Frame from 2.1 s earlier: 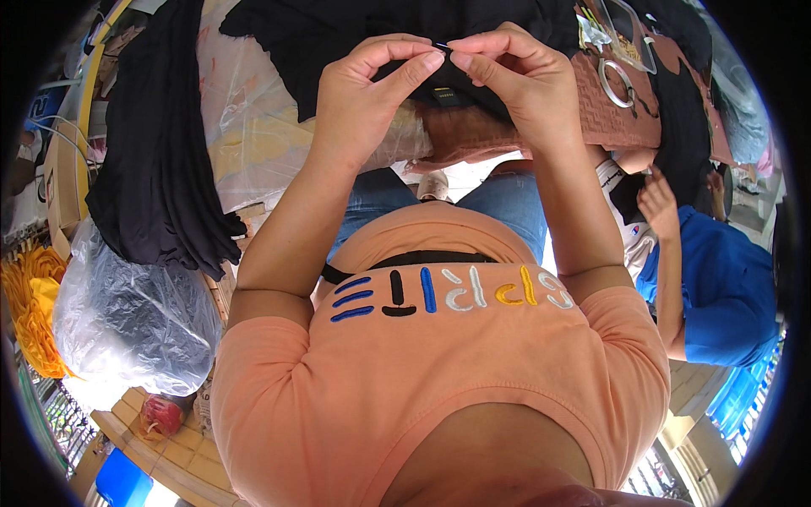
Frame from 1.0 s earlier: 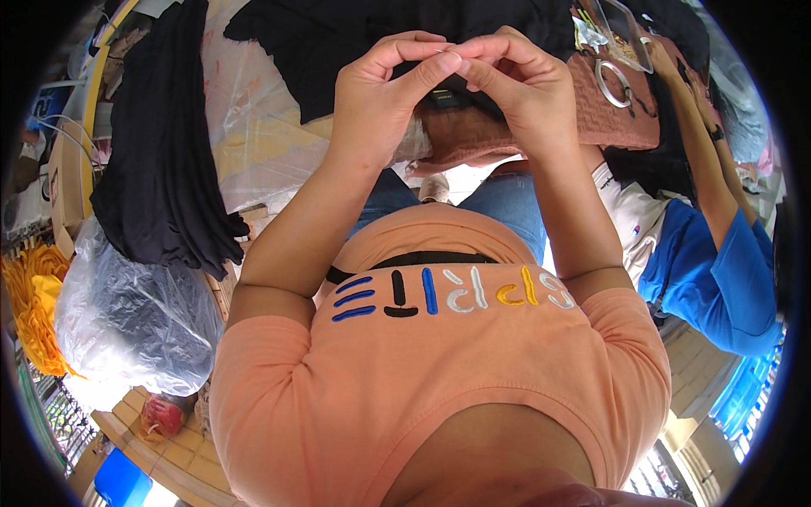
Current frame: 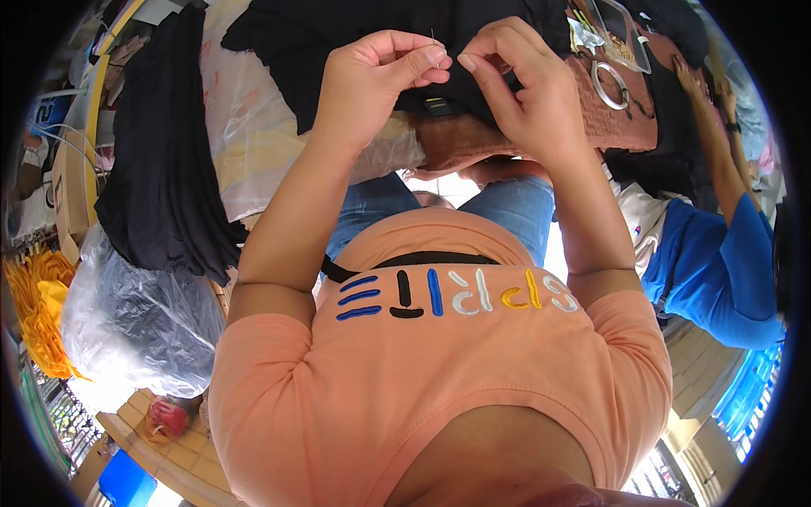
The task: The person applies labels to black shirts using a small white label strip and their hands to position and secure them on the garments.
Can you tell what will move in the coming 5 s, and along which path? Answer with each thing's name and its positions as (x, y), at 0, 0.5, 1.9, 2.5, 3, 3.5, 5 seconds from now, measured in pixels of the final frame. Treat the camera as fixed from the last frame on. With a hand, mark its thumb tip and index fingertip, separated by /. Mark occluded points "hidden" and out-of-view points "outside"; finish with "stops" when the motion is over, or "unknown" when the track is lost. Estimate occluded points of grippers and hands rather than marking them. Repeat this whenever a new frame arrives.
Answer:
black shirt: (393, 23) (393, 23) (393, 23) (393, 23) (393, 23) (377, 78) hidden
sewing needle: (433, 38) (452, 36) hidden hidden hidden hidden hidden
left hand: (438, 52)/(439, 50) (449, 55)/(461, 56) (472, 154)/(479, 143) (470, 149)/(474, 142) (426, 98)/(426, 85) outside unknown
right hand: (468, 59)/(469, 51) (466, 65)/(471, 40) (646, 14)/(641, 8) (626, 18)/(626, 9) (591, 85)/(575, 52) (392, 209)/(383, 179) unknown

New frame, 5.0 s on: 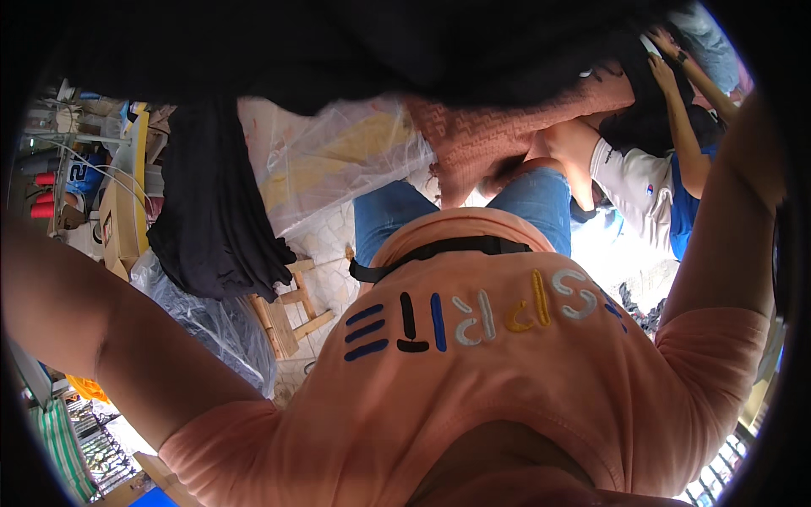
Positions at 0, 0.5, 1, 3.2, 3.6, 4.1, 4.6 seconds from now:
black shirt: hidden (417, 122) (417, 134) (419, 94) (386, 103) stops

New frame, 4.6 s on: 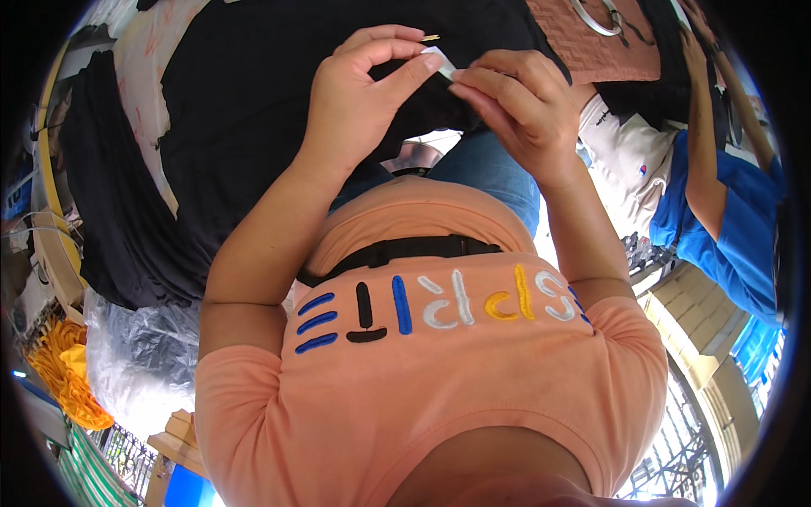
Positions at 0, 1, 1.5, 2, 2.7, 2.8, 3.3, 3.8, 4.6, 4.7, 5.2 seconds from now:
black shirt: (279, 89) (279, 89) (295, 155) (282, 169) (98, 30) (137, 69) hidden (249, 85) (294, 78) (297, 78) (282, 75)
small white label strip: (440, 62) (620, 81) stops
left hand: (428, 67)/(426, 57) (369, 160)/(373, 149) (308, 216)/(299, 206) (211, 218)/(215, 201) unknown
right hand: (460, 90)/(462, 71) (589, 95)/(600, 117) (454, 159)/(460, 137) (407, 207)/(398, 180) (132, 62)/(169, 19) (192, 177)/(230, 119) unknown

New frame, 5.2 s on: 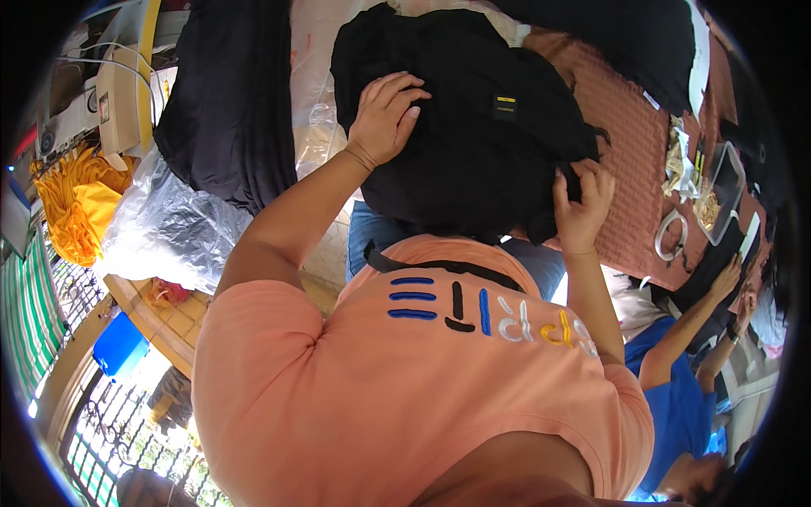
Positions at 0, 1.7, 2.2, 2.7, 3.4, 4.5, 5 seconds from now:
black shirt: (463, 133) (464, 330) (476, 136) (498, 84) (469, 292) (466, 35) (279, 183)
right hand: (562, 176)/(572, 168) (707, 451)/(706, 459) (753, 286)/(756, 276) (722, 401)/(727, 396) (630, 379)/(634, 367) (593, 131)/(612, 96) unknown

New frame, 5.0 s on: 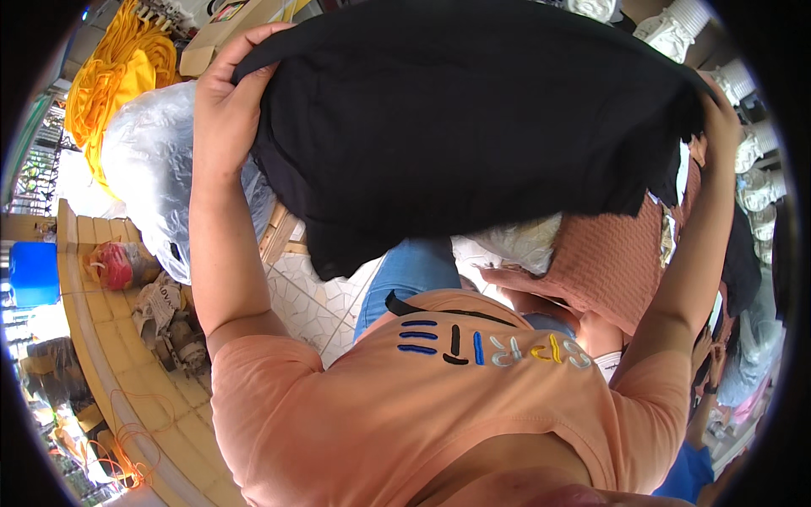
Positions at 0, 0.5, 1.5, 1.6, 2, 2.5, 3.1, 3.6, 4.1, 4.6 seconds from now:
black shirt: (469, 120) (177, 48) (364, 75) stops
black shirt: hidden (621, 114) (621, 114) (621, 114) (621, 114) (621, 114) (611, 113) (609, 132) (630, 165) (618, 133)
long white paper strip: (682, 171) (682, 171) (682, 171) (682, 171) (693, 165) (696, 170) (704, 186) stops
left hand: (273, 66)/(287, 33) (107, 80)/(100, 83) (483, 212)/(491, 200) (482, 209)/(490, 199) (480, 206)/(487, 198) (483, 206)/(489, 200) (485, 209)/(490, 201) (487, 207)/(492, 200) (583, 87)/(588, 73) (549, 50)/(541, 41)

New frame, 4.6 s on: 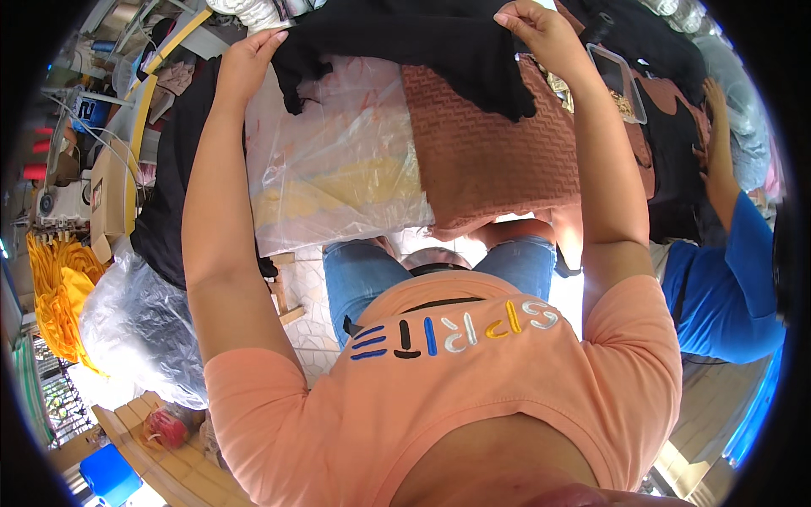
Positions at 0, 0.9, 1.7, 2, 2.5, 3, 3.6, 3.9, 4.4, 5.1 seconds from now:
black shirt: (412, 32) (408, 169) (434, 161) stops
small black woven label: hidden (374, 61) (414, 144) (411, 143) (412, 141) (419, 140) (442, 159) (438, 157) (427, 162) (420, 144)
left hand: (284, 34)/(281, 31) (367, 67)/(368, 56) (419, 161)/(424, 152) (416, 157)/(423, 149) (420, 157)/(428, 147) (425, 157)/(433, 147) (419, 154)/(436, 136) (425, 162)/(441, 139) (423, 170)/(441, 143) (372, 145)/(370, 126)
right hand: (507, 14)/(509, 19) (430, 68)/(435, 54) (619, 148)/(621, 141) (622, 143)/(625, 136) (599, 108)/(601, 101) (580, 63)/(581, 62) (453, 163)/(448, 175) (446, 160)/(444, 181) (431, 162)/(428, 183) (488, 122)/(482, 126)

